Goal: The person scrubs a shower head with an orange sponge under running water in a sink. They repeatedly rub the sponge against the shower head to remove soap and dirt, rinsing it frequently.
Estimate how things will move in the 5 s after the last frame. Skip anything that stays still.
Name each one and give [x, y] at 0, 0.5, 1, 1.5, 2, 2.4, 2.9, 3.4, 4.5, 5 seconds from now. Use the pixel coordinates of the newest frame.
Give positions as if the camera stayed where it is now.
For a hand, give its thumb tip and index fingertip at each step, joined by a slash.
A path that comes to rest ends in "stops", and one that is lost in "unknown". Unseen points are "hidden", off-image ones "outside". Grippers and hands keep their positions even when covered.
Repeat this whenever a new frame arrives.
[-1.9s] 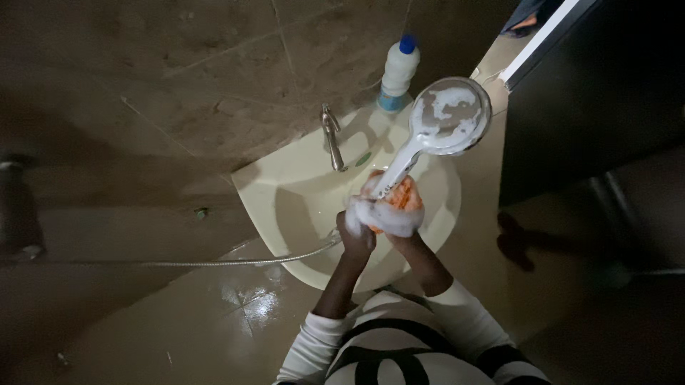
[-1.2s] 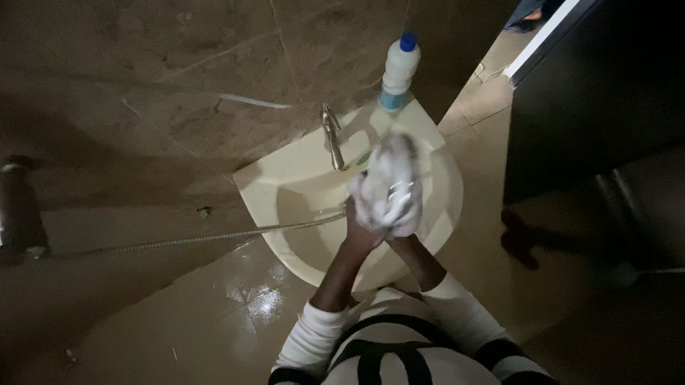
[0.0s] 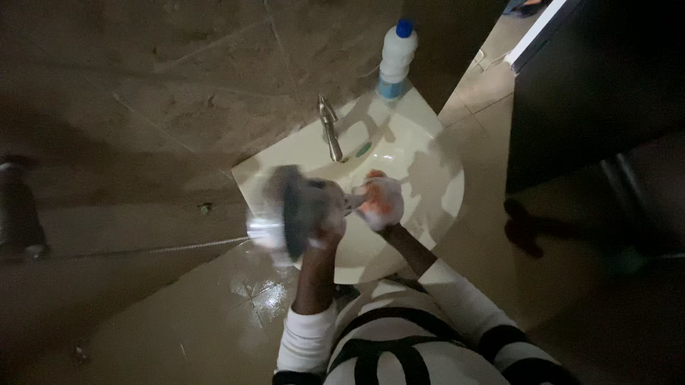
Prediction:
chrome shower head: [285, 214] [295, 187] [345, 179] hidden hidden hidden hidden hidden hidden hidden
orange mesh sponge: [377, 199] [418, 196] [423, 196] [434, 177] [403, 193] [418, 167] [378, 199] [380, 187] [346, 180] [388, 181]
metal shower hose: [214, 244] [242, 223] [258, 263] [256, 257] [253, 251] [247, 249] [249, 253] [257, 250] [258, 255] [256, 246]
left hand: [310, 215]/[313, 195] [316, 176]/[330, 175] [354, 181]/[365, 177] [376, 198]/[380, 189] [364, 194]/[362, 188] [353, 207]/[349, 193] [352, 196]/[343, 182] [356, 177]/[373, 168] [326, 170]/[335, 161] [364, 189]/[361, 177]
right hand: [355, 201]/[364, 176] [418, 192]/[398, 181] [436, 197]/[416, 188] [449, 178]/[430, 174] [409, 187]/[394, 189] [425, 154]/[412, 157] [397, 195]/[389, 180] [400, 197]/[390, 181] [419, 193]/[406, 169] [383, 163]/[372, 163]

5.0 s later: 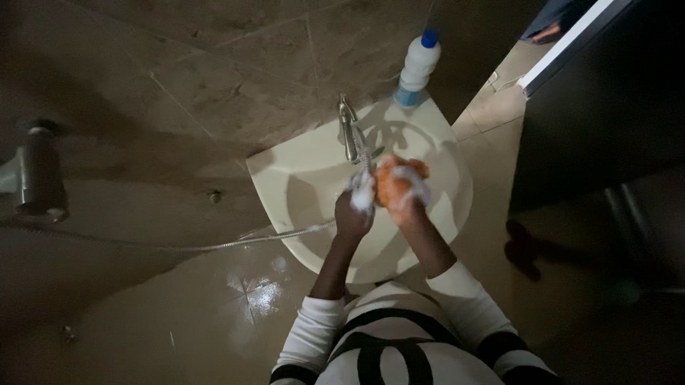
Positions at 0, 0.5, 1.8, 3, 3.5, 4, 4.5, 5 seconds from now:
orange mesh sponge: [396, 183] [383, 197] [379, 213] [393, 201] [393, 203] [369, 224] [393, 210] [386, 224]
metal shower hose: [262, 238] [262, 252] [257, 243] [250, 255] [243, 249] [248, 248] stops
left hand: [372, 190]/[369, 178] [367, 194]/[356, 181] [345, 202]/[343, 197] [347, 222]/[349, 219] [318, 211]/[318, 213] [343, 219]/[331, 213] [334, 211]/[332, 208] [349, 220]/[350, 219]
right hand: [392, 165]/[381, 165] [373, 184]/[370, 181] [389, 196]/[370, 196] [385, 196]/[381, 186] [378, 208]/[380, 192] [355, 222]/[355, 206] [380, 208]/[384, 188] [383, 212]/[370, 202]

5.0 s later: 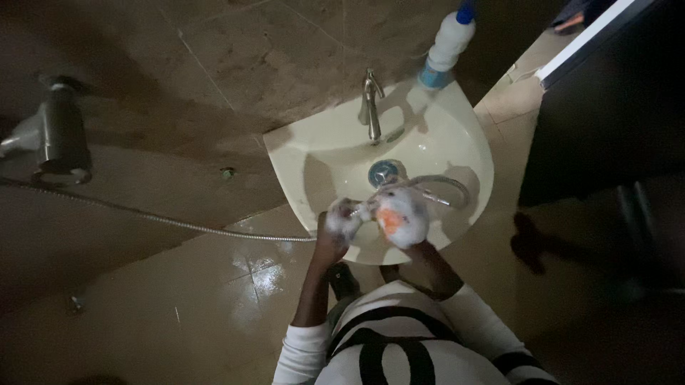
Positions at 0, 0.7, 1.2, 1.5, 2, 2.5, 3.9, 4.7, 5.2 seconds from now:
orange mesh sponge: [396, 217] [422, 219] [394, 222] [404, 215] [431, 195] [394, 216] [413, 220] [392, 196] [398, 210]
metal shower hose: [257, 236] [261, 235] [264, 240] [263, 229] [253, 242] [253, 234] [287, 246] [283, 223] [286, 225]
left hand: [361, 211]/[361, 210] [379, 226]/[382, 214] [374, 226]/[374, 215] [371, 236]/[375, 223] [353, 220]/[357, 212] [359, 201]/[359, 200] [381, 202]/[375, 204] [357, 171]/[367, 168] [384, 195]/[380, 181]
right hand: [394, 205]/[381, 193] [420, 208]/[420, 188] [385, 211]/[381, 193] [396, 203]/[393, 186] [429, 186]/[430, 171] [385, 208]/[383, 192] [407, 217]/[402, 201] [394, 211]/[391, 188] [383, 214]/[382, 187]

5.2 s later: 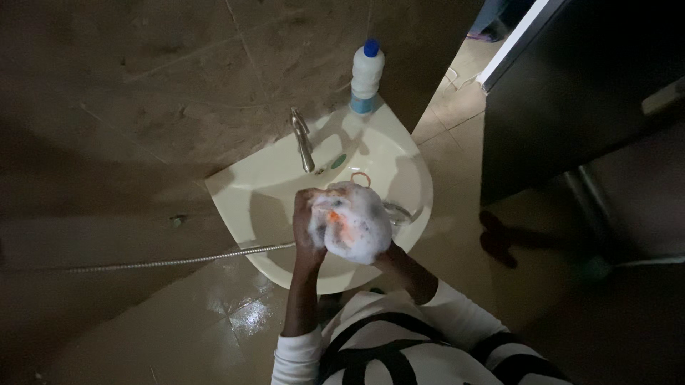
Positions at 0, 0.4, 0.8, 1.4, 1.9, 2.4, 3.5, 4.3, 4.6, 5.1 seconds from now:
orange mesh sponge: [345, 222] [350, 221] [372, 214] [373, 216] [360, 211] [340, 223] [360, 226] [369, 219] [365, 223] [376, 227]
metal shower hose: [236, 253] [230, 250] [225, 251] [224, 250] [226, 256] [224, 264] [229, 245] [226, 251] [202, 246] [229, 267]
left hand: [329, 210]/[328, 196] [322, 211]/[313, 199] [326, 208]/[311, 199] [320, 205]/[306, 201] [321, 206]/[304, 194] [323, 206]/[312, 201] [337, 208]/[314, 199] [322, 202]/[313, 189] [238, 232]/[247, 218] [356, 208]/[352, 214]
right hand: [329, 228]/[323, 203] [347, 221]/[341, 201] [373, 206]/[356, 196] [378, 200]/[357, 203] [369, 203]/[364, 176] [339, 233]/[356, 204] [353, 226]/[347, 204] [368, 207]/[356, 202] [373, 206]/[359, 209] [377, 203]/[360, 208]

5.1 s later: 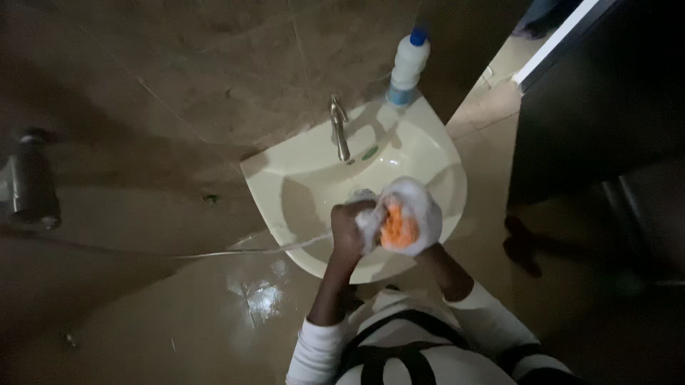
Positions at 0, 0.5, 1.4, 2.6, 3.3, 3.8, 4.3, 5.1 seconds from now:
chrome shower head: hidden [362, 183] [357, 199] [421, 167] [405, 213] [397, 200] [379, 182] [376, 182]
orange mesh sponge: [400, 224] [398, 220] [393, 227] [396, 220] [443, 191] [429, 208] [426, 198] [429, 171]
metal shower hose: [257, 250] [259, 249] [248, 260] [229, 260] [228, 250] [233, 265] [228, 257] [226, 256]
left hand: [387, 203]/[381, 208] [388, 228]/[379, 228] [373, 223]/[359, 228] [341, 207]/[345, 211] [382, 231]/[377, 209] [379, 219]/[363, 200] [364, 207]/[353, 195] [363, 213]/[353, 207]
right hand: [404, 200]/[385, 202] [394, 196]/[376, 197] [398, 199]/[379, 196] [412, 203]/[393, 185] [456, 223]/[428, 172] [459, 196]/[422, 176] [427, 188]/[420, 163] [443, 177]/[429, 153]

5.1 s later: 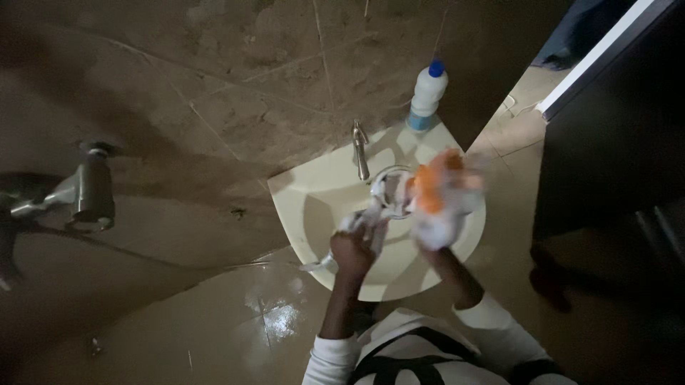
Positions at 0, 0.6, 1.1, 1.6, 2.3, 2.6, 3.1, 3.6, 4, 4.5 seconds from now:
chrome shower head: [391, 195] [399, 210] [407, 214] [410, 217] [413, 211] [424, 181] [460, 173] [464, 189] [433, 197] [440, 181]
orange mesh sponge: [441, 186] [425, 185] [427, 192] [427, 196] [414, 182] [412, 209] [403, 213] [434, 204] [409, 218] [396, 238]
metal shower hose: [246, 264] [252, 270] [254, 260] [253, 258] [251, 254] [262, 264] [263, 266] [249, 266] [252, 272] [254, 265]
left hand: [377, 227]/[367, 221] [392, 233]/[370, 220] [390, 238]/[376, 221] [396, 240]/[384, 225] [399, 234]/[384, 213] [404, 218]/[395, 186] [394, 226]/[378, 216] [347, 238]/[341, 236] [372, 246]/[364, 229] [388, 233]/[379, 211]
right hand: [454, 192]/[441, 169] [433, 179]/[419, 167] [428, 190]/[414, 182] [420, 199]/[407, 198] [428, 196]/[419, 184] [427, 192]/[416, 178] [404, 203]/[401, 190] [457, 203]/[440, 179] [421, 192]/[404, 192] [397, 217]/[383, 213]

